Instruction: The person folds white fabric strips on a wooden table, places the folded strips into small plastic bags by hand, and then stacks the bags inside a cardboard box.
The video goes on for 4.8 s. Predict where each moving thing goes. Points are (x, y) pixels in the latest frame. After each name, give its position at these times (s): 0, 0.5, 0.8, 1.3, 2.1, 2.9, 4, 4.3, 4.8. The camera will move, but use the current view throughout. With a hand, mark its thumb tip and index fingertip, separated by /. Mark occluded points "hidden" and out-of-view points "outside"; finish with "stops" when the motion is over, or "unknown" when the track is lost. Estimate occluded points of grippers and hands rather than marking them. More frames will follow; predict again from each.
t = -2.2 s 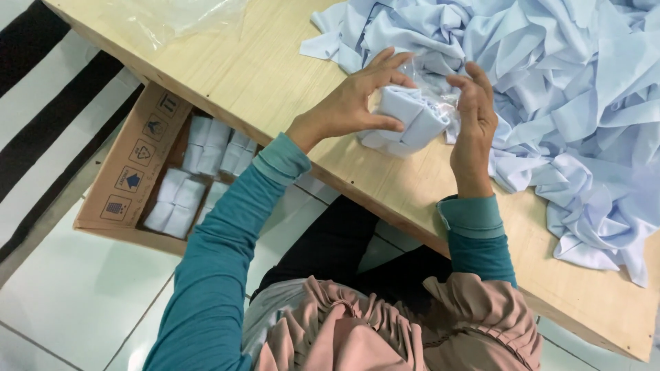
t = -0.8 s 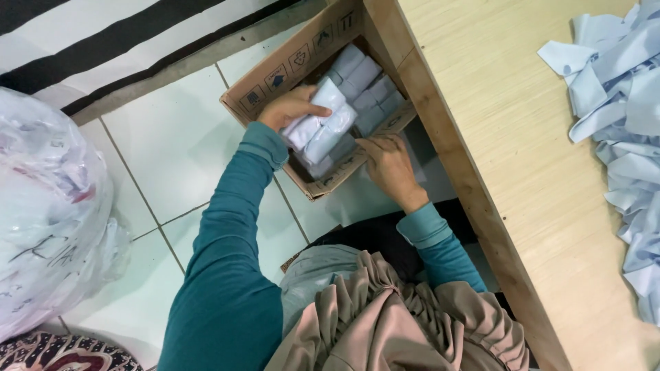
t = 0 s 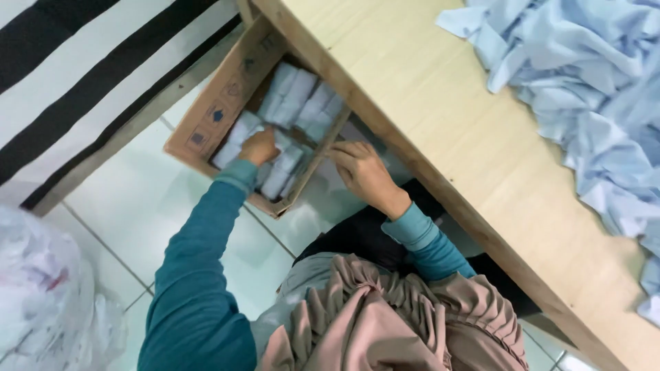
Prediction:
plastic bag of folded white fabric: (274, 160) (299, 153) stops
pointed white fabric scrap: hidden (583, 173) (583, 173) (582, 184) (561, 174) (554, 172) (553, 174) (544, 157) hidden
left hand: (279, 149)/(270, 128) (504, 180)/(525, 186) (586, 192)/(604, 196) (589, 204)/(609, 194) (594, 162)/(600, 161) (603, 160)/(608, 160) (601, 159)/(606, 160) (592, 142)/(601, 143) outside
right hand: (336, 161)/(325, 154) (581, 206)/(580, 195) outside (647, 210)/outside outside outside outside outside outside

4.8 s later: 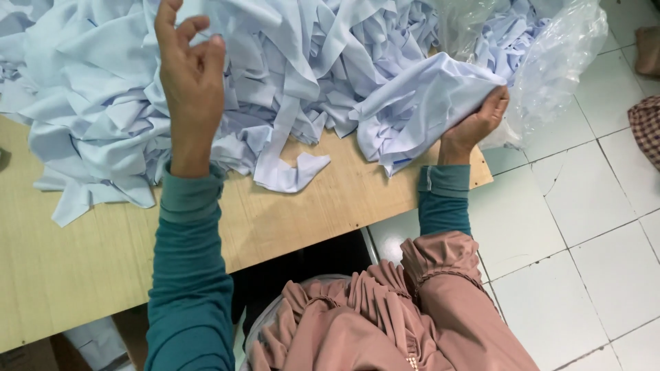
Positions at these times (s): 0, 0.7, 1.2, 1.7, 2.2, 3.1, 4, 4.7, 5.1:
wide white fabric piece with blue stripe: (428, 103) (324, 170) (336, 178) (351, 174) (308, 197) (333, 166) (284, 183) (281, 203) (245, 217)
left hand: (215, 39)/(187, 2) (287, 121)/(283, 116) (332, 118)/(338, 101) (309, 149)/(302, 138) (203, 218)/(199, 217) (168, 180)/(158, 174) (163, 238)/(155, 237) (177, 231)/(165, 237) (117, 258)/(104, 253)
right hand: (504, 88)/(495, 77) (344, 186)/(339, 183) (380, 178)/(372, 168) (399, 188)/(402, 182) (401, 164)/(401, 149) (415, 119)/(425, 110) (413, 172)/(422, 157) (376, 183)/(368, 174) (338, 208)/(329, 201)

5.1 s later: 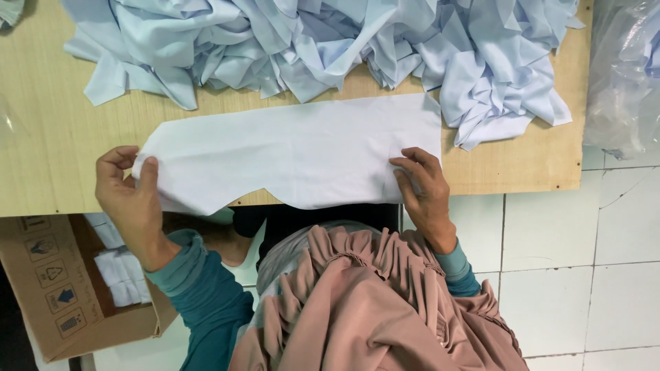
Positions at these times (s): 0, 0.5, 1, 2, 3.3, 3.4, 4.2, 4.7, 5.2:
wide white fabric piece with blue stripe: (299, 155) (355, 154) (356, 152) (347, 146) (361, 142) stops
short white fabric scrap: hidden hidden hidden (487, 130) (498, 121) (501, 119) (447, 145) (461, 136) hidden
left hand: (150, 159)/(137, 151) (349, 178)/(349, 148) (285, 127)/(268, 119) (270, 125)/(260, 120) (286, 166)/(287, 159) (288, 165)/(290, 160) (386, 173)/(394, 166) (428, 141)/(435, 135) outside
right hand: (402, 170)/(396, 160) (407, 159)/(392, 142) (389, 161)/(384, 144) (387, 142)/(398, 135) (475, 123)/(476, 120) (482, 123)/(479, 123) (425, 164)/(427, 150) (495, 111)/(497, 107) (574, 160)/(570, 156)

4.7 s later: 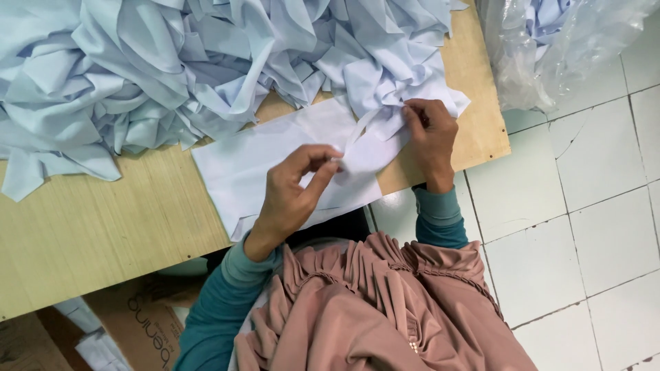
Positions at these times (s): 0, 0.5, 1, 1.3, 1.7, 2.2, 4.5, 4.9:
narrow white fabric strip: hidden (468, 114) (397, 157) (367, 160) (379, 174) (431, 196) hidden hidden
narrow white fabric strip: hidden hidden hidden hidden hidden hidden (434, 103) (437, 90)
left hand: (334, 160)/(339, 153) outside (400, 171)/(400, 180) (341, 204)/(348, 212) (319, 243)/(325, 257) (320, 254)/(328, 262) (330, 186)/(338, 177) (329, 186)/(336, 178)
right hand: (408, 107)/(409, 103) (492, 133)/(487, 130) (376, 214)/(371, 210) (375, 190)/(366, 177) (375, 180)/(365, 179) (442, 178)/(441, 177) unknown

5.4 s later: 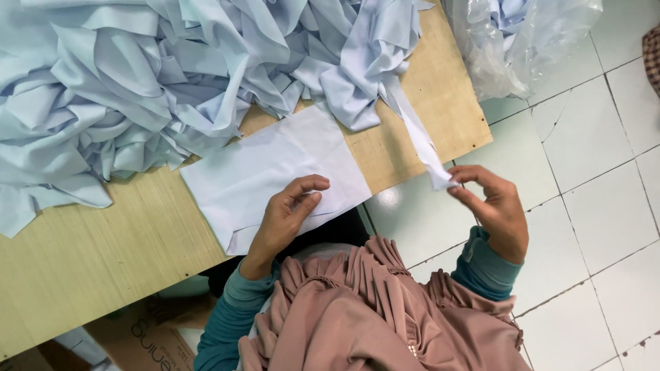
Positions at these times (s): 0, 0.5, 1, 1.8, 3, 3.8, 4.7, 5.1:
narrow white fabric strip: (418, 134) (341, 171) (314, 154) (264, 160) (232, 182) hidden hidden hidden
long white fabric band: hidden hidden hidden hidden hidden hidden (288, 133) (280, 160)
left hand: (319, 195)/(328, 185) (332, 203)/(347, 194) (265, 245)/(286, 252) (135, 322)/(160, 301) (137, 290)/(147, 277) (221, 137)/(202, 116) (257, 192)/(242, 168) (268, 180)/(270, 171)
right hand: (447, 190)/(448, 184) (352, 208)/(339, 205) (381, 54)/(366, 41) (392, 31)/(379, 4) (317, 99)/(308, 94) (394, 12)/outside (323, 105)/(306, 102) (310, 144)/(296, 145)

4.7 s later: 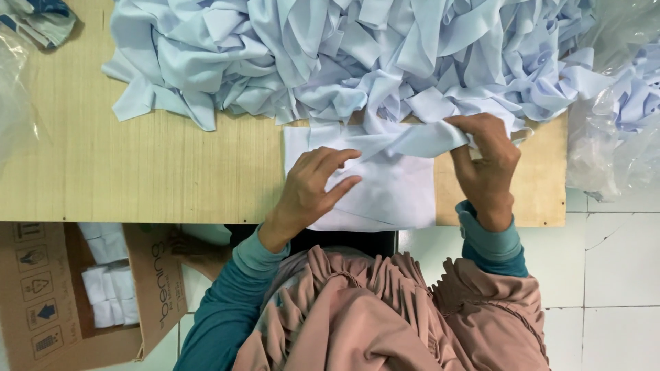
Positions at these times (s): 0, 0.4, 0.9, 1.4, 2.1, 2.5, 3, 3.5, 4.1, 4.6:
long white fabric band: (407, 141) (396, 161) (406, 209) (413, 202) (397, 187) (384, 189) (388, 194) (388, 201) (397, 219) (398, 218)
left hand: (359, 180)/(359, 153) (379, 174)/(388, 166) (326, 204)/(331, 186) (294, 201)/(293, 192) (250, 183)/(252, 177) (232, 184)/(235, 182) (252, 215)/(246, 184) (255, 203)/(251, 201) (271, 201)/(267, 199) (287, 146)/(278, 148)
right hand: (452, 130)/(443, 122) (424, 158)/(416, 154) (492, 221)/(491, 211) (583, 201)/(569, 197) (556, 181)/(566, 167) (468, 189)/(470, 180) (501, 199)/(497, 194) (515, 205)/(511, 198) (528, 235)/(511, 209) (411, 144)/(427, 138)

